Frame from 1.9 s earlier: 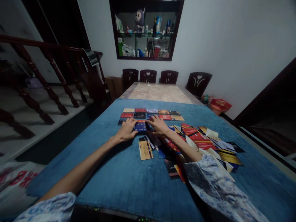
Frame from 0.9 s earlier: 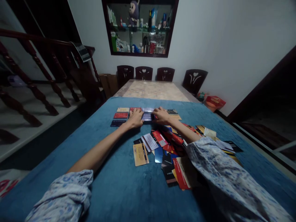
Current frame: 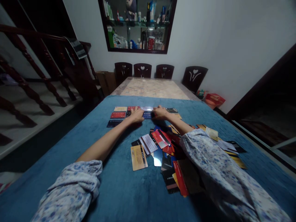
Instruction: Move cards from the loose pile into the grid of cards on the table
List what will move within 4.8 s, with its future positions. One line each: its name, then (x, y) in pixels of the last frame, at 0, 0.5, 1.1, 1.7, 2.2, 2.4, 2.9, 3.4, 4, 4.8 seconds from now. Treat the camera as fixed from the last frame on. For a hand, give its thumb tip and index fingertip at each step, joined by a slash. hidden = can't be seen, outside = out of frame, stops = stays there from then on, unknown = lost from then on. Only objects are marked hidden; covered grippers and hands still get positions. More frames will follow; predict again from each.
pale lavender card: (148, 144) (148, 144) (148, 144) (148, 144) (148, 144) (147, 142) (143, 140) (140, 139) (138, 139) (139, 135)
left hand: (142, 119)/(143, 115) (142, 119)/(143, 116) (139, 121)/(143, 118) (138, 134)/(144, 132) (135, 143)/(150, 140) (135, 143)/(148, 139) (136, 143)/(143, 140) (135, 140)/(139, 140) (133, 144)/(135, 142) (131, 135)/(133, 138)
right hand: (153, 119)/(151, 114) (153, 119)/(151, 115) (154, 119)/(150, 114) (153, 129)/(150, 126) (152, 139)/(149, 138) (150, 143)/(147, 140) (145, 151)/(145, 140) (147, 148)/(143, 143) (146, 145)/(143, 141) (147, 134)/(147, 136)

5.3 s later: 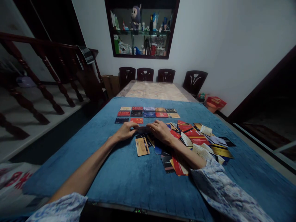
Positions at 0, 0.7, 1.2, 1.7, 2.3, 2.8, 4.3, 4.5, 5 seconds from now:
pale lavender card: (142, 129) (142, 129) (141, 128) (142, 128) (143, 128) (144, 128) (150, 111) (149, 108) (149, 107)
left hand: (136, 130)/(139, 129) (136, 132)/(140, 125) (135, 132)/(141, 124) (137, 133)/(140, 123) (138, 133)/(141, 125) (139, 133)/(143, 126) (145, 115)/(147, 112) (145, 112)/(147, 109) (145, 110)/(146, 109)
right hand: (150, 128)/(146, 126) (150, 131)/(144, 124) (149, 131)/(145, 123) (148, 133)/(146, 123) (147, 134)/(147, 125) (148, 134)/(148, 126) (155, 116)/(154, 112) (155, 112)/(153, 109) (154, 111)/(153, 109)

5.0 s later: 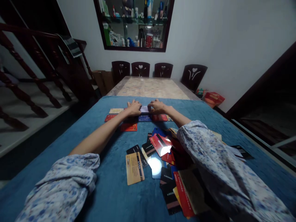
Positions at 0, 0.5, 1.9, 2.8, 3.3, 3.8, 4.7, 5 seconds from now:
gold card: (135, 168) (135, 168) (135, 168) (135, 168) (135, 168) (135, 170) (129, 151) (129, 150)
left hand: (140, 112)/(140, 111) (140, 114)/(141, 113) (139, 112)/(141, 112) (133, 134)/(135, 136) (133, 149)/(135, 152) (138, 182)/(141, 167) (120, 157)/(128, 157) (125, 156)/(125, 156)
right hand: (150, 113)/(149, 111) (150, 113)/(149, 111) (152, 112)/(148, 109) (148, 125)/(147, 126) (141, 136)/(141, 137) (140, 148)/(137, 148) (137, 149)/(135, 145) (136, 153)/(133, 147)

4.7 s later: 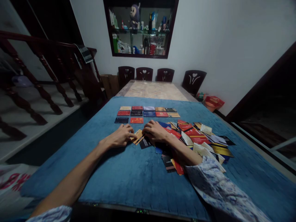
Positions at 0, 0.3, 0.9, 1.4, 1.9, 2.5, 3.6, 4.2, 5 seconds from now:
gold card: (138, 137) (138, 136) (137, 135) (136, 132) (136, 131) (137, 129) (137, 127) (141, 127) (157, 123)
left hand: (131, 140)/(137, 141) (135, 139)/(135, 140) (135, 141)/(132, 143) (130, 134)/(133, 137) (129, 132)/(136, 130) (130, 134)/(138, 124) (132, 132)/(135, 123) (135, 132)/(138, 123) (151, 127)/(153, 121)
right hand: (144, 135)/(142, 133) (143, 138)/(141, 135) (142, 136)/(141, 134) (142, 131)/(141, 132) (144, 130)/(138, 126) (144, 132)/(138, 125) (143, 130)/(141, 122) (146, 131)/(144, 122) (162, 127)/(160, 121)

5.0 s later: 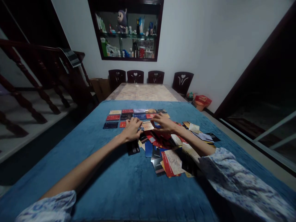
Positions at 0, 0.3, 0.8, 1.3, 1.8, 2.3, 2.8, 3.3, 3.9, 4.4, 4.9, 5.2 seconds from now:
gold card: (147, 126) (155, 123) (161, 118) (164, 115) stops
black card with white text: (133, 147) (133, 147) (133, 147) (133, 147) (133, 147) (133, 147) (133, 147) (133, 147) (133, 147) (133, 147) (133, 146) (127, 144)
left hand: (141, 131)/(143, 125) (148, 128)/(150, 122) (156, 123)/(157, 118) (160, 119)/(160, 117) (160, 118)/(160, 116) (160, 118)/(160, 117) (160, 117)/(162, 116) (152, 117)/(154, 119) (138, 129)/(140, 130) (133, 141)/(139, 143) (128, 147)/(133, 142) (123, 147)/(129, 140)
right hand: (152, 130)/(150, 124) (159, 128)/(156, 120) (166, 122)/(165, 119) (169, 118)/(167, 115) (168, 118)/(166, 114) (167, 116)/(166, 115) (168, 116)/(166, 116) (167, 116)/(164, 113) (155, 121)/(153, 122) (143, 128)/(142, 129) (136, 137)/(135, 136) (130, 148)/(130, 140)

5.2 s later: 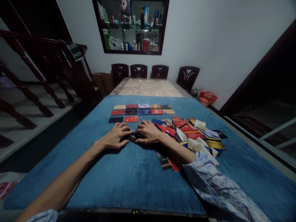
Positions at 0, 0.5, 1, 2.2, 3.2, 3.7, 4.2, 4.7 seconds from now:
black card with white text: (133, 138) (131, 137) (131, 137) (131, 129) (131, 129) (132, 130) (133, 129) (132, 121)
left hand: (128, 141)/(134, 135) (128, 141)/(130, 137) (127, 140)/(129, 138) (125, 132)/(129, 126) (126, 134)/(129, 124) (126, 134)/(129, 125) (127, 133)/(130, 125) (125, 125)/(129, 118)
right hand: (135, 142)/(135, 134) (136, 143)/(135, 135) (137, 140)/(136, 136) (140, 132)/(135, 125) (140, 133)/(135, 124) (138, 134)/(136, 124) (138, 134)/(137, 123) (138, 126)/(136, 118)

